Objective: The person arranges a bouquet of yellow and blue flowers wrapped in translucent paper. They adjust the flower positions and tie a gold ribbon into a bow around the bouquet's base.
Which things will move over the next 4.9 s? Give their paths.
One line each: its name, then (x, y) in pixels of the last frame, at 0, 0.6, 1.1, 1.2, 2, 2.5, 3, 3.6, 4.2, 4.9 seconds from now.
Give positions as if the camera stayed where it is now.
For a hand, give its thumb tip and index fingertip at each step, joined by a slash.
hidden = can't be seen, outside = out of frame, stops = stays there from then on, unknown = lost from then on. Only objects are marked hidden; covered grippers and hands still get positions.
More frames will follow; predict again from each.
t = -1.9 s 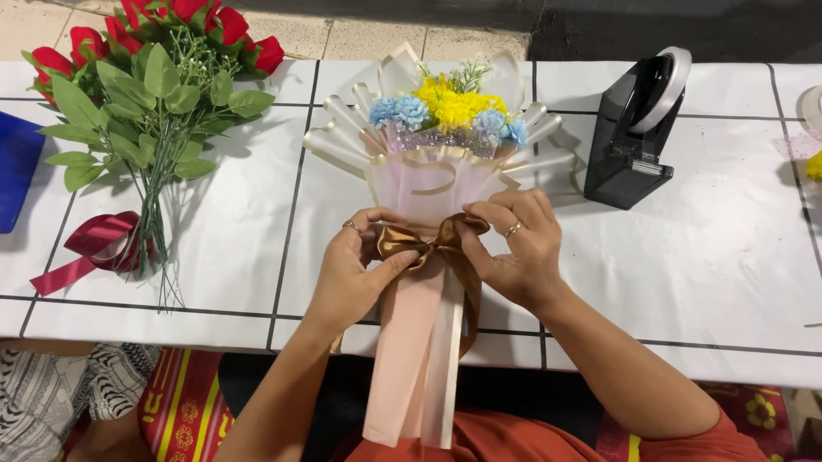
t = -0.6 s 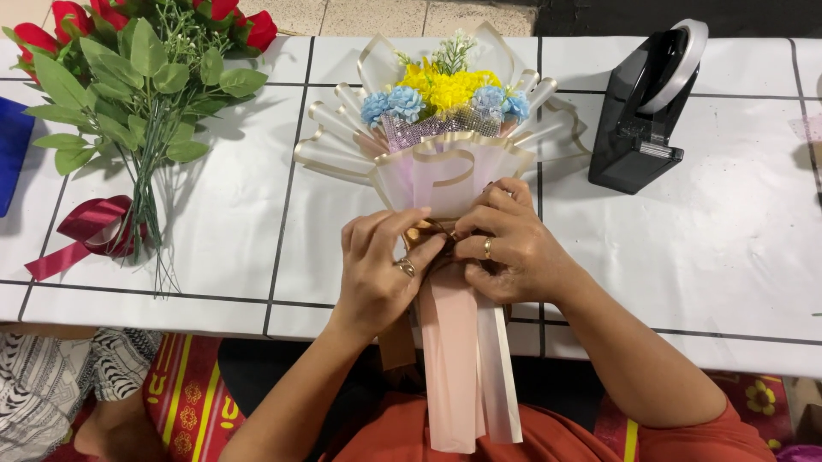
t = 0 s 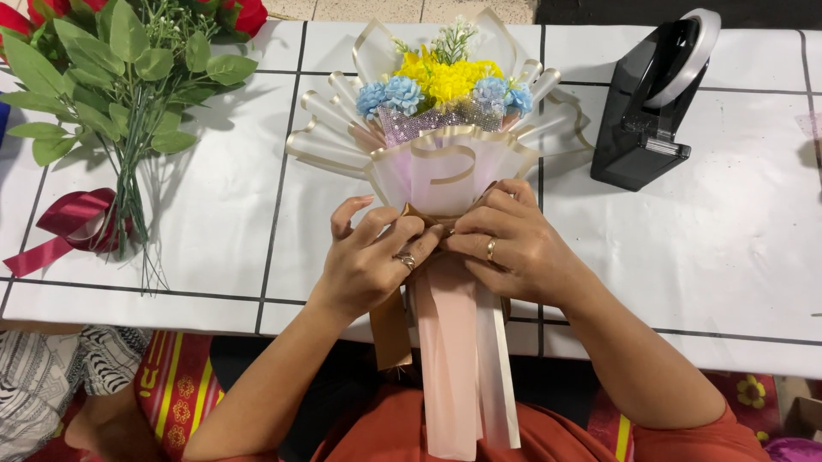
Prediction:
gold satin ribbon: (443, 234) (435, 241) (445, 251) (448, 252) (449, 250) (450, 249) (448, 248) (454, 244) stops
left hand: (426, 226)/(434, 237) (407, 212)/(421, 229) (429, 233)/(427, 247) (424, 233)/(437, 240) (427, 246)/(436, 241) (431, 245)/(439, 241) (422, 230)/(433, 232) (427, 239)/(431, 238) (422, 227)/(426, 233) (414, 237)/(424, 241)
right hand: (465, 237)/(450, 249) (454, 244)/(448, 262) (459, 261)/(453, 231) (467, 261)/(455, 234) (458, 262)/(456, 238) (459, 251)/(456, 263) (456, 251)/(456, 265) (494, 238)/(478, 228) (507, 237)/(535, 274) (505, 248)/(535, 280)

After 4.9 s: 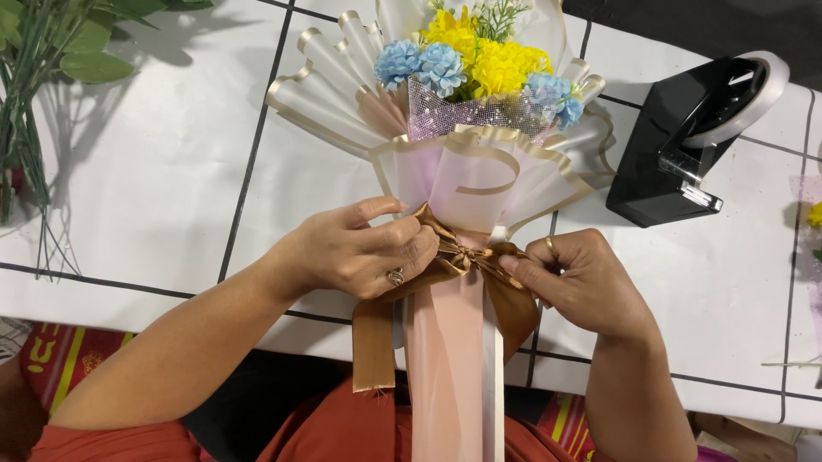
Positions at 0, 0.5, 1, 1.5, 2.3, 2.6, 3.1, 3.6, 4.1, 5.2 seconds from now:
left hand: (426, 244)/(430, 246) (430, 274)/(415, 248) (408, 238)/(386, 242) (410, 217)/(394, 236) (415, 281)/(399, 282) (424, 260)/(437, 249) (417, 297)/(421, 291) (426, 294)/(439, 273) (446, 271)/(442, 276) (445, 295)/(434, 303)
right hand: (511, 261)/(537, 300) (517, 247)/(537, 291) (537, 217)/(529, 257) (514, 254)/(527, 288) (521, 257)/(534, 261) (479, 269)/(467, 265) (486, 273)/(464, 279) (477, 265)/(471, 247) (471, 261)/(468, 247) (464, 243)/(470, 248)

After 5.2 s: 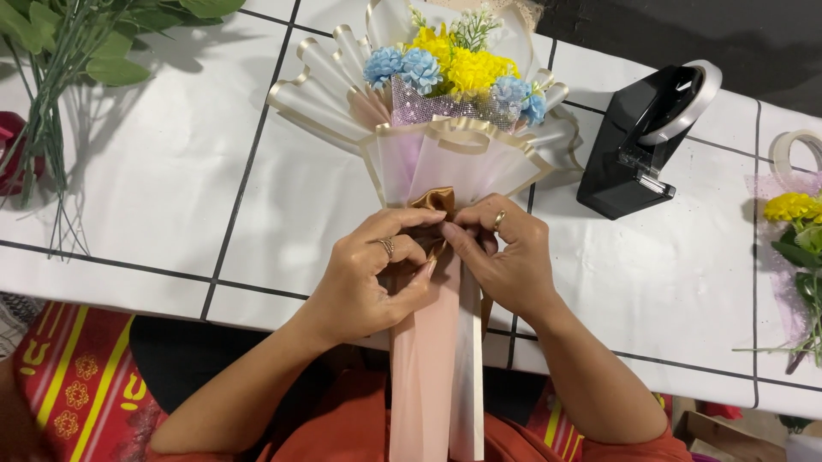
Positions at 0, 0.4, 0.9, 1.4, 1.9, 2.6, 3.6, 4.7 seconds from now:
gold satin ribbon: (438, 225) (444, 230) (452, 224) (455, 221) (446, 223) (453, 231) (455, 229) (461, 223)
left hand: (431, 263)/(421, 270) (456, 273)/(435, 253) (462, 250)/(445, 259) (455, 236)/(443, 248) (431, 242)/(426, 223) (402, 234)/(397, 217) (391, 226)/(391, 218) (448, 220)/(433, 218)
right hand: (449, 223)/(454, 229) (459, 220)/(465, 225) (464, 219)/(466, 227) (464, 216)/(467, 224) (460, 217)/(465, 225) (483, 214)/(475, 208) (481, 253)/(492, 243) (497, 214)/(503, 225)

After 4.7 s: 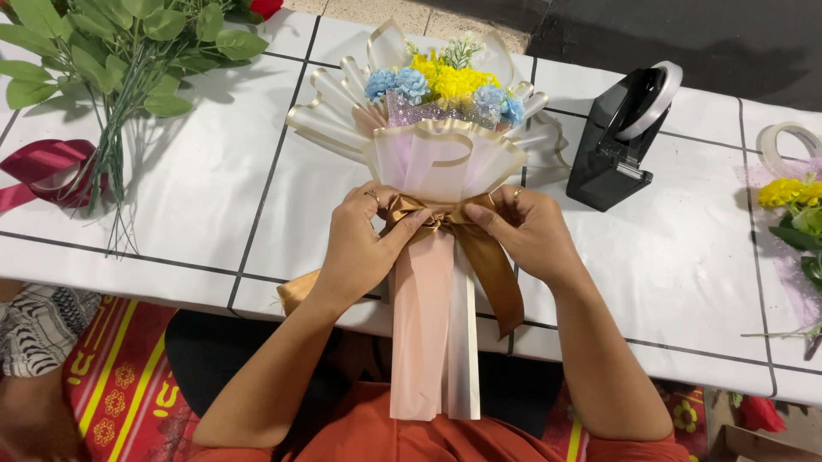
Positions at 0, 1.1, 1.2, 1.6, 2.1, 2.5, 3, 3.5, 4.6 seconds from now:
gold satin ribbon: (441, 218) (446, 228) (457, 232) (457, 233) (454, 232) (443, 228) (436, 229) stops
left hand: (425, 212)/(413, 213) (415, 222)/(420, 222) (438, 226)/(444, 227) (441, 231)/(439, 227) (437, 234)/(440, 230) (402, 201)/(391, 216) (402, 198)/(392, 225) (423, 205)/(403, 231) (374, 163)/(372, 208)
right hand: (475, 211)/(483, 221) (462, 247)/(481, 264) (463, 247)/(482, 264) (462, 251)/(479, 268) (463, 252)/(480, 269) (459, 250)/(478, 268) (465, 249)/(484, 263) (465, 201)/(478, 228) (479, 206)/(481, 232)

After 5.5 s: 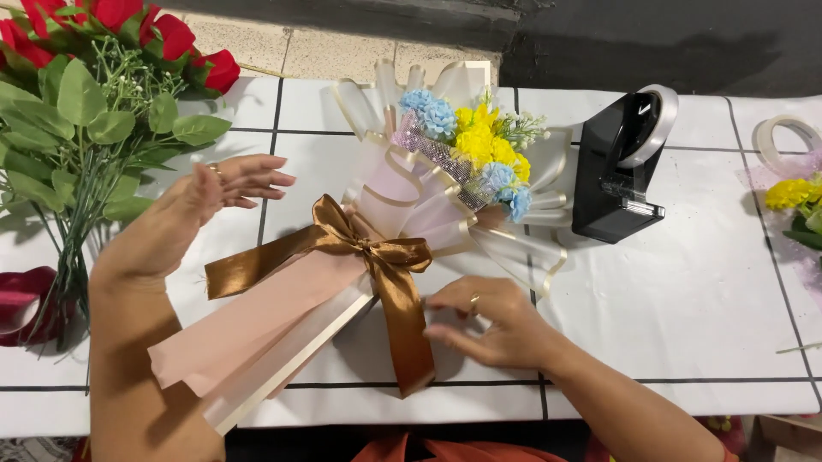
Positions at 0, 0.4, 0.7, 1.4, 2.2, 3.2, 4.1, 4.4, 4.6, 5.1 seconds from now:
wrapped bouquet of yellow and blue flowers: (401, 216) (401, 216) (404, 194) (394, 197) (409, 209) (408, 214) (406, 214) (406, 211) (409, 215) (409, 219)
gold satin ribbon: (365, 248) (365, 248) (365, 248) (344, 215) (349, 216) (342, 218) (339, 215) (339, 211) (342, 216) (337, 223)
left hand: (202, 164)/(286, 167) (112, 256)/(163, 229) (392, 362)/(374, 295) (330, 219)/(355, 136) (360, 236)/(387, 201) (340, 226)/(385, 186) (346, 228)/(377, 186) (345, 231)/(382, 184) stops
right hand: (433, 326)/(431, 297) (516, 213)/(541, 184) (496, 206)/(518, 184) (540, 190)/(539, 179) (503, 227)/(488, 211) (528, 193)/(522, 186) (547, 146)/(537, 134) (521, 177)/(505, 162) (534, 207)/(512, 163) (541, 162)/(547, 169)

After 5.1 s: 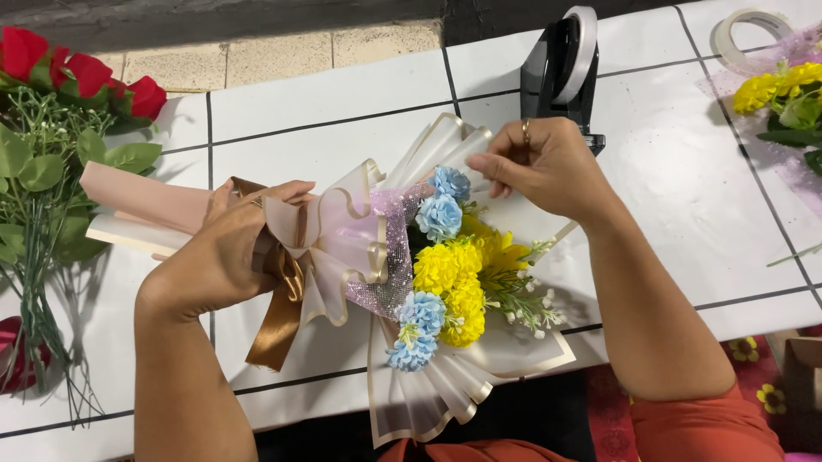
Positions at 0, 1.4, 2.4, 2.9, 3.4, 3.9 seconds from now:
wrapped bouquet of yellow and blue flowers: (349, 253) (362, 197) (363, 198) (359, 196) stops
gold satin ribbon: (283, 269) (315, 131) (309, 143) (296, 150) stops
left hand: (294, 278)/(320, 219) (298, 165)/(291, 149) (275, 206)/(272, 191) (304, 262)/(324, 239) (300, 251)/(312, 233) (286, 307)/(276, 315)
right hand: (470, 168)/(480, 173) (478, 224)/(473, 207) (463, 192)/(456, 169) (456, 195)/(446, 180) (457, 184)/(448, 178) (456, 192)/(447, 177)

